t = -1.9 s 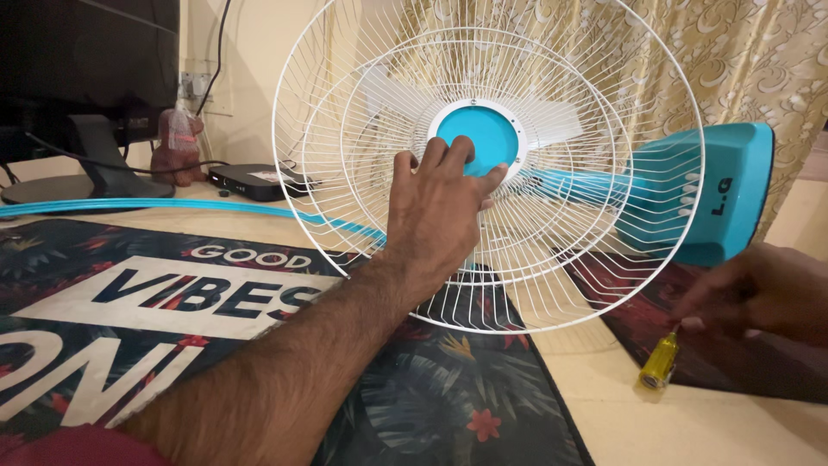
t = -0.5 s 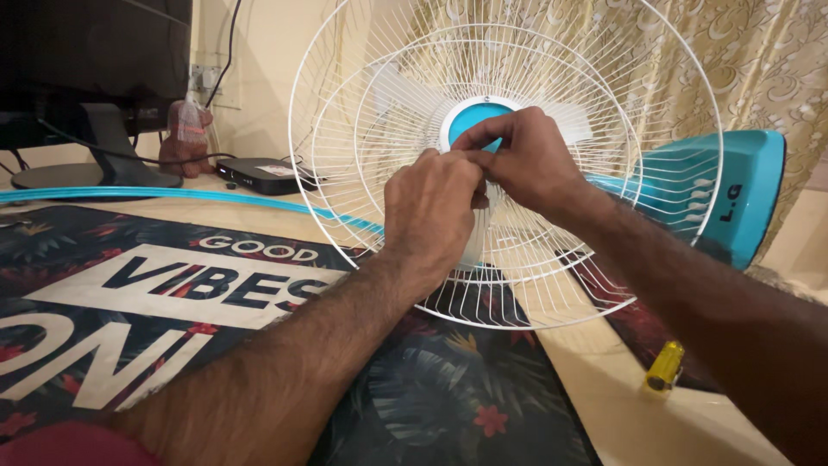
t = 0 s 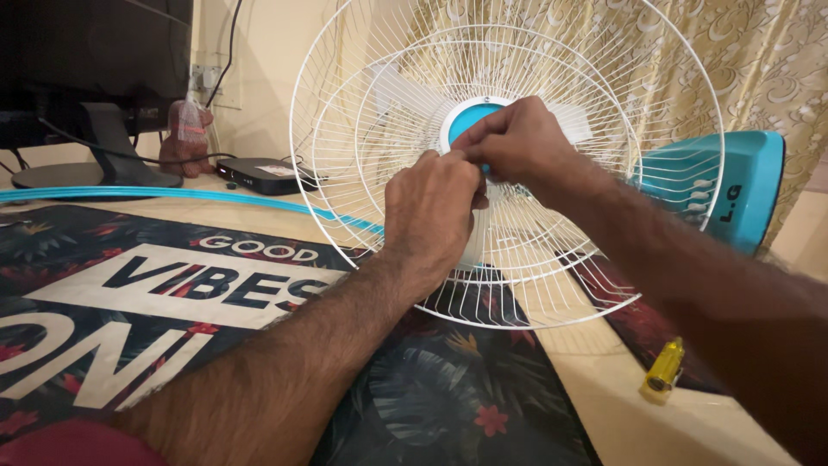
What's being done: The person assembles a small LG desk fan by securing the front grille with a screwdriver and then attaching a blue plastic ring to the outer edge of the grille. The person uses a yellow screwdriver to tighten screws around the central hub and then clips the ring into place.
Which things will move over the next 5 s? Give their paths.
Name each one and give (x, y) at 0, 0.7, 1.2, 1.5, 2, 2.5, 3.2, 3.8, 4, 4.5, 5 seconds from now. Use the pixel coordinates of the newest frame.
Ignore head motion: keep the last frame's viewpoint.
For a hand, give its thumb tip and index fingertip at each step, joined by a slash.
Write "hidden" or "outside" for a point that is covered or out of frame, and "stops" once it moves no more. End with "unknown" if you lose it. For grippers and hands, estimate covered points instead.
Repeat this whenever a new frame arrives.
left hand: (464, 201)/(475, 202) (472, 200)/(474, 202) (472, 201)/(474, 200) (472, 197)/(474, 201) (478, 197)/(482, 198) (480, 205)/(496, 194) (457, 215)/(488, 192) (457, 230)/(490, 189) stops
right hand: (465, 154)/(462, 151) (477, 157)/(470, 154) (475, 166)/(469, 153) (472, 150)/(466, 146) (477, 128)/(481, 119) (478, 145)/(469, 135) (476, 155)/(467, 140) (470, 153)/(463, 144) (471, 151)/(462, 145) (466, 157)/(464, 148) (469, 158)/(465, 154)

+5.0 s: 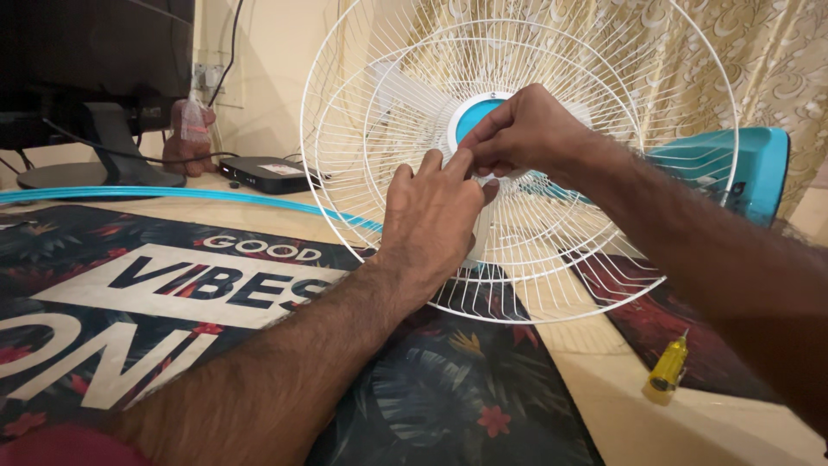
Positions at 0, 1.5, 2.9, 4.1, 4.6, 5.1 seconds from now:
left hand: (459, 224)/(490, 191) (454, 229)/(492, 188) (447, 225)/(473, 199) (451, 229)/(484, 193) stops

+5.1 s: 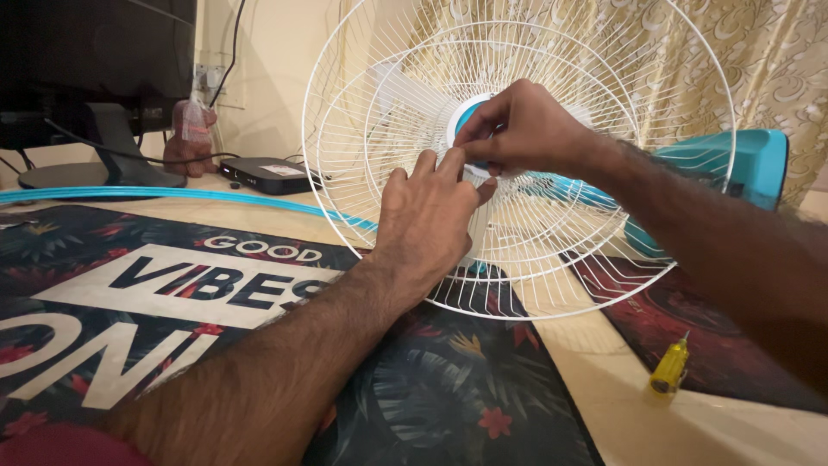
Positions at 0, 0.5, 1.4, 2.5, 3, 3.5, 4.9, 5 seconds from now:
left hand: (450, 228)/(487, 192) (449, 234)/(482, 194) (338, 136)/(281, 112) (360, 163)/(362, 160) (361, 166)/(357, 168) (360, 164)/(364, 167) (357, 159)/(353, 162) (357, 158)/(352, 162)
right hand: (466, 152)/(464, 149) (461, 143)/(474, 159) (462, 151)/(468, 146) (471, 144)/(481, 143) (459, 146)/(483, 149) (471, 145)/(475, 141) (703, 381)/(663, 349) (698, 374)/(663, 345)

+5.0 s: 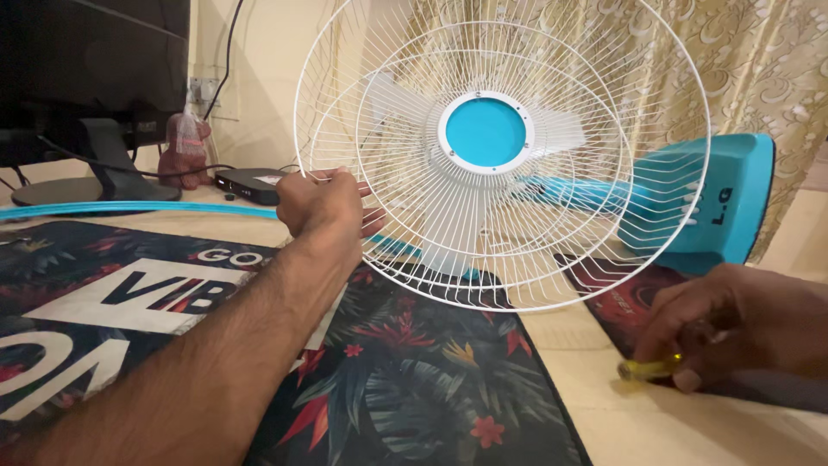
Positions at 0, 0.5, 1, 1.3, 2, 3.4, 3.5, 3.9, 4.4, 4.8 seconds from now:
yellow screwdriver: (655, 366) (578, 98) (512, 126) (503, 120) (504, 114) (478, 112) (477, 113) (473, 113) (470, 109) (468, 120)
right hand: (690, 380)/(655, 351) (575, 119)/(582, 80) (497, 137)/(518, 108) (491, 132)/(505, 105) (491, 128)/(504, 100) (480, 99)/(478, 33) (481, 93)/(474, 29) (462, 83)/(465, 65) (465, 76)/(466, 67) (450, 102)/(474, 94)

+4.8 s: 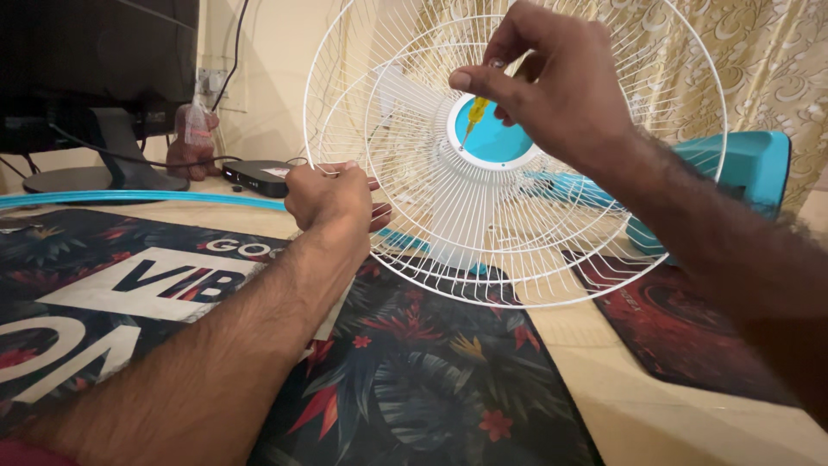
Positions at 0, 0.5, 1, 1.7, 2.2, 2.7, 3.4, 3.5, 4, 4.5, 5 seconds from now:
yellow screwdriver: (480, 104) (489, 99) (497, 108) (625, 137) (613, 103) (597, 101) (580, 96) (573, 96) (589, 110) (589, 117) (582, 124)
right hand: (461, 86)/(486, 77) (493, 75)/(482, 61) (491, 78)/(533, 98) (598, 138)/(607, 126) (589, 107)/(596, 102) (577, 113)/(589, 80) (554, 108)/(579, 110) (544, 103)/(583, 113) (582, 95)/(581, 96) (577, 127)/(594, 122) (562, 120)/(616, 135)

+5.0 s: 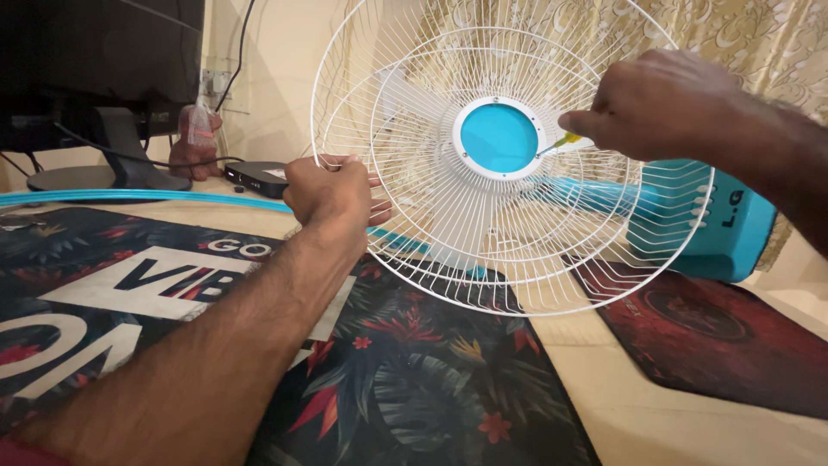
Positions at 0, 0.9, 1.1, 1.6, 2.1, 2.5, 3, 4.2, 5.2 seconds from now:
yellow screwdriver: (585, 128) (586, 116) (589, 120) (586, 129) (583, 120) (581, 130) (551, 73) (538, 66) (539, 77)
right hand: (565, 124)/(619, 139) (572, 133)/(581, 114) (573, 133)/(584, 118) (576, 114)/(603, 138) (559, 136)/(580, 125) (561, 118)/(585, 133) (533, 84)/(540, 71) (526, 87)/(518, 69) (517, 80)/(559, 87)

